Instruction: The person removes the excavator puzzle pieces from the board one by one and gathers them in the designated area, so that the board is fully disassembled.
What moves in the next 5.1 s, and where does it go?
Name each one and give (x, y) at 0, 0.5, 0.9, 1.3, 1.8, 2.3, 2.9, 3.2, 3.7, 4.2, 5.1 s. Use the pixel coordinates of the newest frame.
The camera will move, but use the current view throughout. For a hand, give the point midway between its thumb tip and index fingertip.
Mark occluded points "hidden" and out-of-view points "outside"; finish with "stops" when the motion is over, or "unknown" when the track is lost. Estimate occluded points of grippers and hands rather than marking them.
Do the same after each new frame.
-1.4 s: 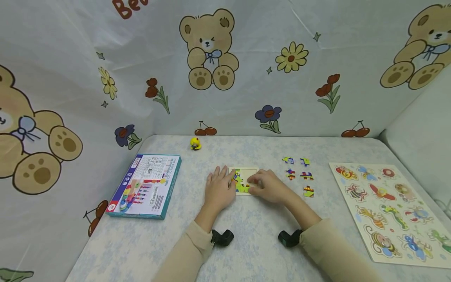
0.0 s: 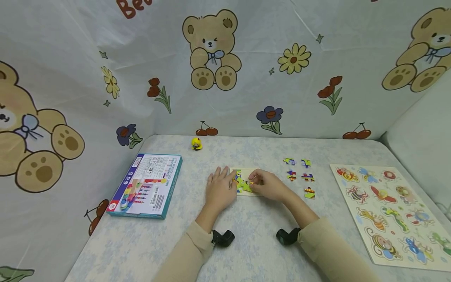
lime green jigsaw piece: (247, 187) (267, 186) (288, 190) stops
green corner jigsaw piece with blue and white marks: (237, 173) (237, 173) (237, 173) (237, 173) (237, 173) (237, 173) (236, 172) (236, 171) (235, 171) (236, 171) (255, 161)
right hand: (253, 185) (273, 185) (292, 188) (294, 190) (288, 186) (256, 178) (242, 176) (241, 176) (241, 176) (240, 173) (258, 160)

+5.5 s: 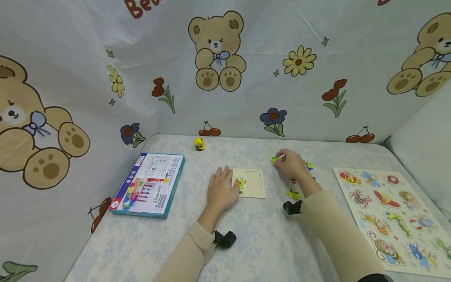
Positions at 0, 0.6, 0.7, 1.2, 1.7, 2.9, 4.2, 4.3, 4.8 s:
green and orange edge jigsaw piece: (241, 182) (241, 182) (241, 182) (241, 182) (241, 182) (240, 179) (280, 174) stops
right hand: (279, 159) (283, 159) (282, 159) (257, 165) (246, 176) (246, 179) (286, 175) (286, 176) (268, 174)

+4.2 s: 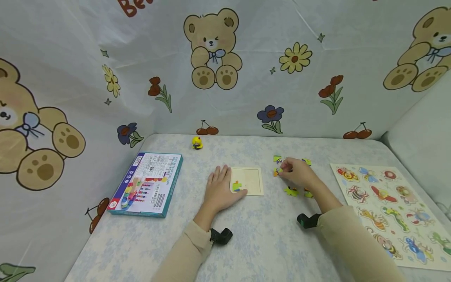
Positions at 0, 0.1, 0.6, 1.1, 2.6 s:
green, orange and blue corner jigsaw piece: (236, 187) (236, 187) (236, 187) (236, 187) (269, 180)
right hand: (284, 173) (284, 174) (266, 172) (244, 182) (274, 178)

